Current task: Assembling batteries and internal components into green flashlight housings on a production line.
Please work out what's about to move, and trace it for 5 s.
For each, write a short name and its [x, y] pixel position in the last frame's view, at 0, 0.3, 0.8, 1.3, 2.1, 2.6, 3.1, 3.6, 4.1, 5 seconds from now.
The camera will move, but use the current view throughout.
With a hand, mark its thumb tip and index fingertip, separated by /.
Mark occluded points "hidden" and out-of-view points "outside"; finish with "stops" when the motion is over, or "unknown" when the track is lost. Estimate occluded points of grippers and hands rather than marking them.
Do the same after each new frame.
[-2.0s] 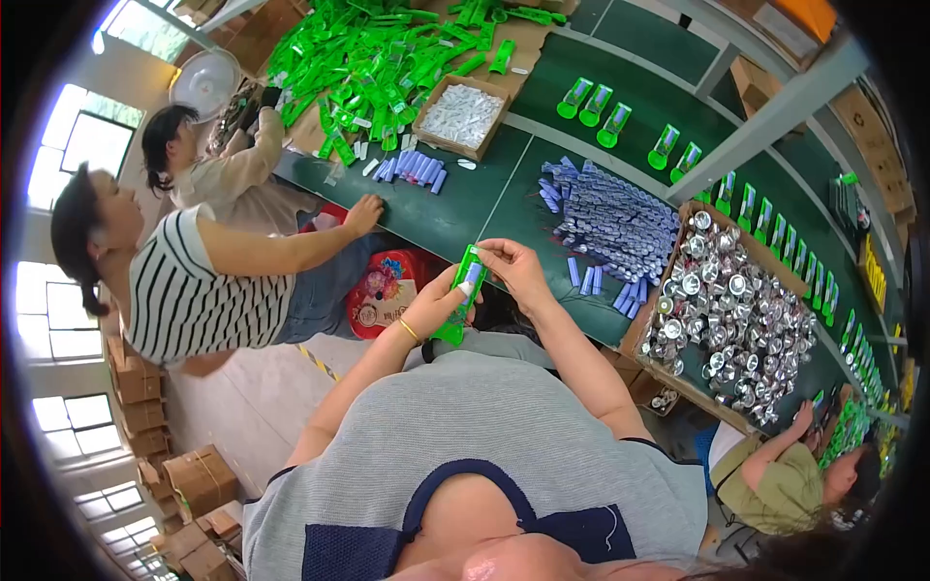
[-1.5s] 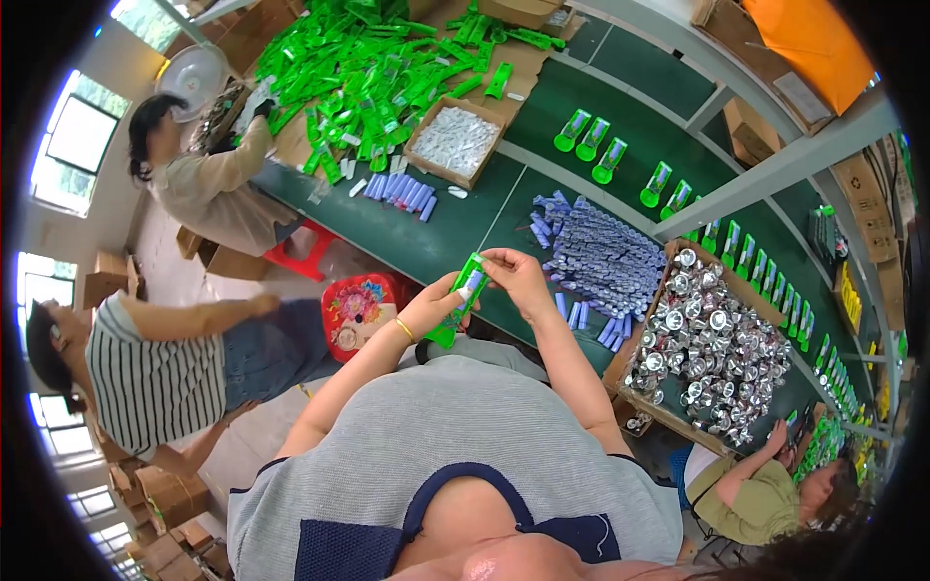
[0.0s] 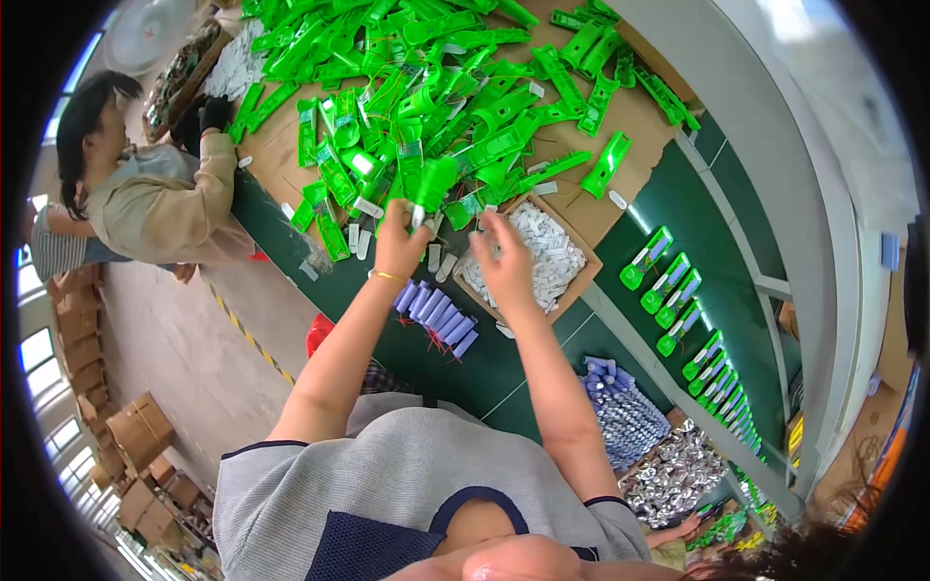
green flashlight housing: [427, 193] [404, 222] [452, 294] [466, 310] [466, 327] [500, 392] [500, 373] [492, 370] [438, 313] [421, 306]
left hand: [433, 226]/[417, 208] [414, 262]/[429, 223] [444, 305]/[454, 280] [456, 332]/[457, 299] [448, 347]/[451, 317] [487, 398]/[499, 378] [487, 378]/[503, 338] [475, 376]/[500, 350] [416, 336]/[426, 300] [405, 316]/[420, 274]
right hand: [486, 236]/[500, 212] [408, 314]/[404, 299] [523, 307]/[518, 299] [505, 317]/[508, 313] [501, 327]/[505, 331] [529, 386]/[533, 371] [508, 380]/[510, 365] [496, 369]/[519, 349] [436, 326]/[470, 317] [414, 303]/[437, 286]

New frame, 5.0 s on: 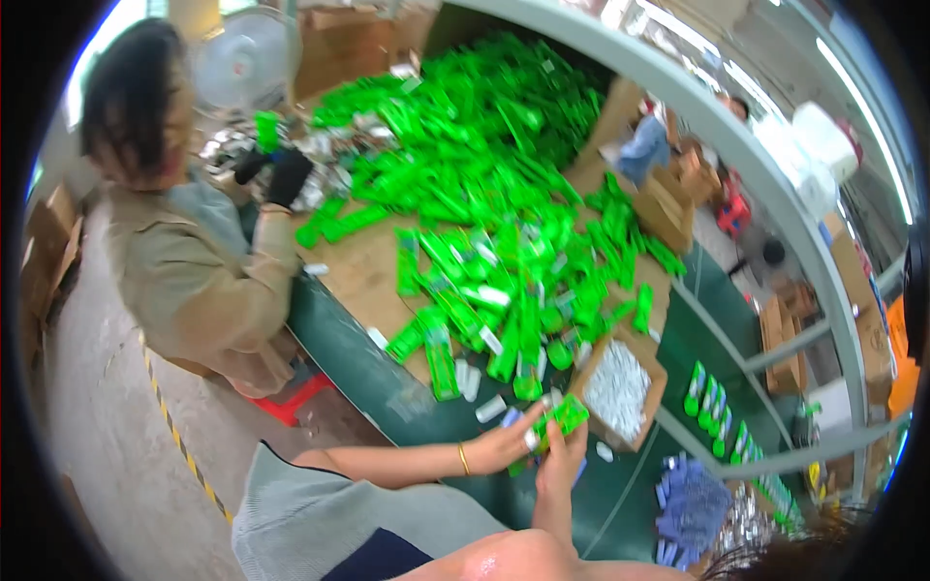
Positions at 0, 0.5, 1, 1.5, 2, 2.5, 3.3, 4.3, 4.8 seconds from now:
green flashlight housing: [552, 427] [545, 428] [556, 416] [563, 423] [554, 423] [562, 426] [546, 414] [575, 371] [556, 376]
purple battery with wires: hidden [580, 465] [580, 465] [580, 465] [574, 462] [593, 450] [549, 408] [577, 366] [559, 367]
small white plastic piece: hidden hidden hidden hidden hidden hidden hidden [614, 387] [574, 400]
left hand: [535, 441]/[541, 400] [534, 443]/[539, 406] [530, 436]/[547, 393] [545, 435]/[550, 402] [545, 434]/[556, 406] [550, 443]/[566, 410] [550, 412]/[553, 409] [579, 383]/[580, 365] [565, 395]/[574, 374]
right hand: [552, 421]/[565, 405] [544, 423]/[542, 415] [551, 433]/[578, 417] [555, 448]/[576, 435] [578, 462]/[590, 452] [600, 450]/[604, 429] [583, 420]/[603, 392] [609, 391]/[614, 384] [571, 409]/[585, 397]

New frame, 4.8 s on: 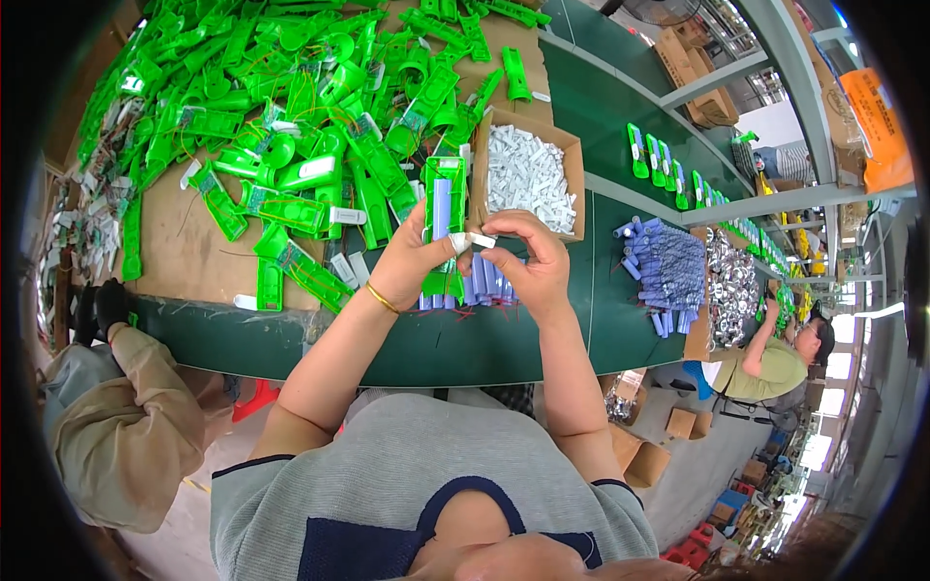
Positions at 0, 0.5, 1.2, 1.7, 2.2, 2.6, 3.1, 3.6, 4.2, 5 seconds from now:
green flashlight housing: [443, 224] [453, 224] [523, 181] [605, 138] [629, 158] stops
green flashlight housing: hidden hidden hidden [418, 88] [440, 56] [394, 55] [466, 144] [488, 176] [508, 165] [473, 200]
purple battery with wires: [442, 211] [453, 216] [525, 183] [613, 131] [635, 152] stops
small white plastic piece: [482, 240] [493, 231] [524, 145] hidden hidden hidden hidden hidden hidden hidden
left hand: [467, 240]/[467, 205] [470, 237]/[470, 206] [507, 201]/[497, 166] [416, 106]/[403, 77] [465, 82]/[454, 68] [415, 85]/[412, 69] [464, 168]/[460, 142] [485, 185]/[474, 139] [505, 203]/[488, 143] [479, 231]/[482, 204]
right hand: [485, 252]/[494, 231] [487, 238]/[492, 224] [523, 159]/[530, 148] [618, 114]/[611, 114] [512, 107]/[507, 82] [495, 186]/[478, 181] [526, 140]/[527, 127] [528, 153]/[526, 129] [522, 181]/[538, 146] [519, 273]/[527, 263]

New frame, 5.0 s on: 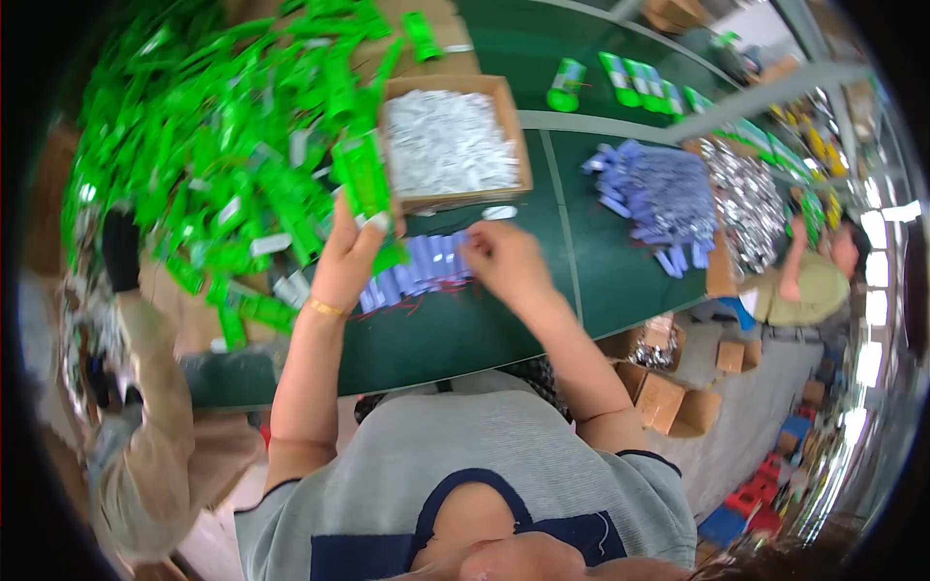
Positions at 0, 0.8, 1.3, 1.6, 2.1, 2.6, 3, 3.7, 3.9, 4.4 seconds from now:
green flashlight housing: [368, 192] [466, 213] [454, 211] [406, 177] [393, 166] [383, 153] [394, 158] [431, 98] [516, 41] [553, 67]
purple battery with wires: [468, 254] [486, 229] [463, 207] [407, 171] [397, 162] [387, 147] [400, 162] [442, 94] [534, 34] [563, 62]
small white plastic piece: hidden hidden hidden hidden [450, 140] [447, 142] [428, 128] hidden hidden hidden
left hand: [383, 222]/[381, 191] [460, 254]/[458, 193] [465, 235]/[457, 191] [416, 187]/[416, 175] [404, 176]/[401, 163] [406, 165]/[402, 141] [415, 183]/[394, 147] [447, 127]/[441, 99] [352, 85]/[330, 78] [331, 121]/[309, 89]
right hand: [460, 249]/[468, 234] [473, 224]/[488, 197] [463, 209]/[472, 175] [466, 145]/[463, 121] [461, 143]/[458, 133] [441, 150]/[439, 139] [435, 142]/[430, 122] [468, 68]/[460, 65] [551, 28]/[547, 26] [547, 45]/[554, 32]

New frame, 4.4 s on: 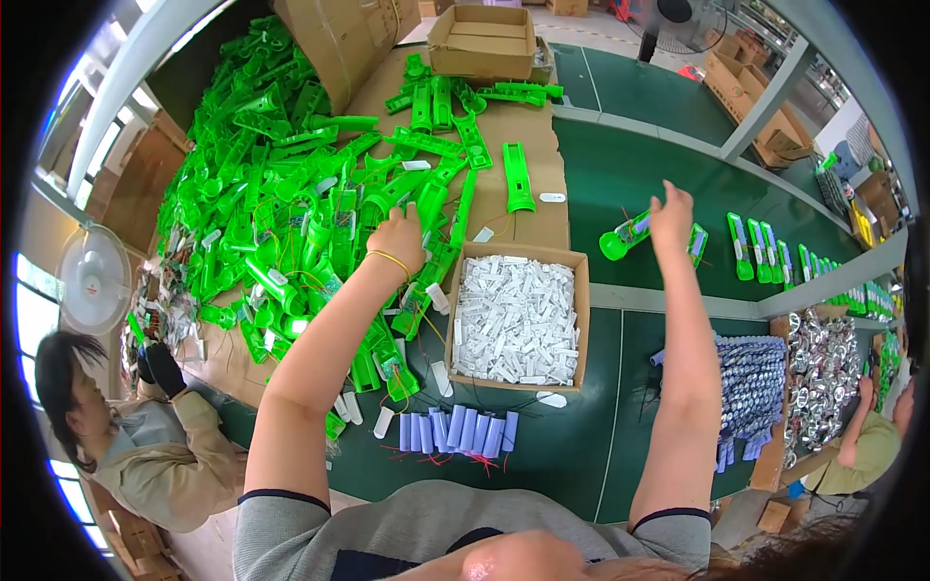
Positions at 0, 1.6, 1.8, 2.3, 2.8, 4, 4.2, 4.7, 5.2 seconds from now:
green flashlight housing: [429, 203] [466, 354] [489, 370] [483, 388] [464, 348] [438, 365] [450, 377] [459, 378] [475, 388]
purple battery with wires: [510, 431] [510, 431] [510, 431] [510, 431] hidden [509, 430] [511, 423] [538, 417] [513, 433]
left hand: [422, 252]/[406, 211] [456, 378]/[461, 342] [480, 387]/[488, 359] [462, 396]/[484, 342] [448, 360]/[474, 340] [444, 393]/[451, 359] [453, 404]/[461, 370] [462, 405]/[467, 369] [475, 418]/[479, 372]
right hand: [653, 199]/[663, 184] [500, 336]/[491, 319] [524, 328]/[533, 314] [502, 386]/[492, 360] [482, 394]/[490, 384] [509, 427]/[522, 414] [511, 431]/[524, 416] [541, 426]/[548, 401] [509, 432]/[526, 404]

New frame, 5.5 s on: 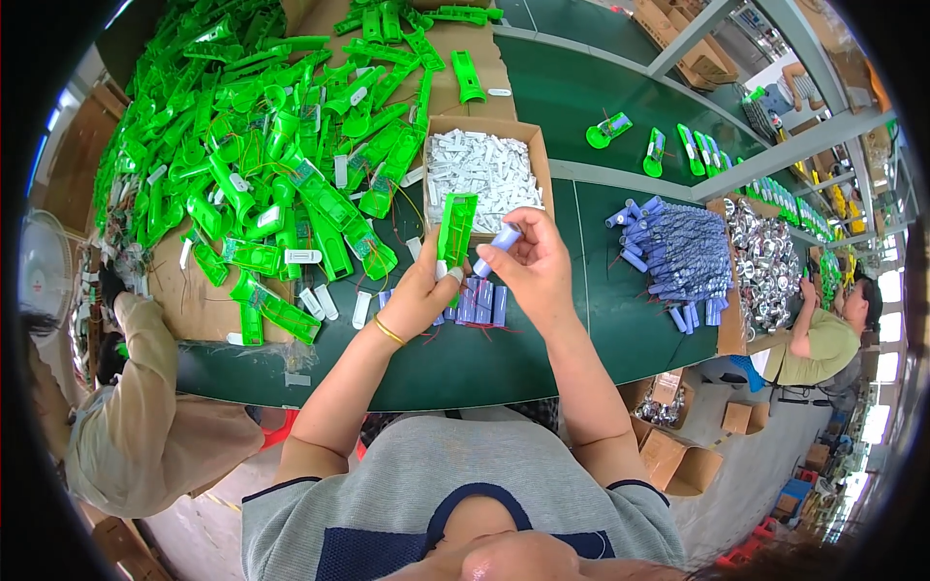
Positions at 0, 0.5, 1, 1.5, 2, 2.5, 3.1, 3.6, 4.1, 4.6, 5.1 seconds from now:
green flashlight housing: [455, 243] [457, 269] [424, 237] [425, 238] [417, 220] [435, 192] [470, 181] [471, 171] [582, 122] stops
green flashlight housing: hidden hidden hidden hidden hidden hidden hidden hidden hidden [446, 67] [456, 35]
purple battery with wires: [496, 251] [467, 254] [431, 224] [430, 229] [420, 218] [437, 179] [478, 171] [482, 159] [595, 109] [593, 120] [593, 120]
small white plastic piece: hidden hidden hidden [469, 184] [470, 185] [469, 201] [490, 135] hidden hidden hidden hidden
left hand: [455, 276]/[450, 223] [466, 283]/[468, 230] [442, 237]/[439, 226] [443, 242]/[438, 218] [432, 233]/[422, 200] [457, 198]/[447, 174] [489, 190]/[472, 155] [495, 177]/[482, 149] [452, 80]/[436, 66] [450, 60]/[449, 69] [433, 32]/[465, 38]
right hand: [477, 253]/[500, 221] [470, 253]/[481, 230] [480, 182]/[479, 170] [485, 194]/[475, 181] [477, 193]/[478, 183] [473, 210]/[472, 195] [505, 142]/[505, 136] [502, 126]/[515, 116] [605, 88]/[601, 90] [613, 204]/[608, 173] [493, 468]/[493, 469]

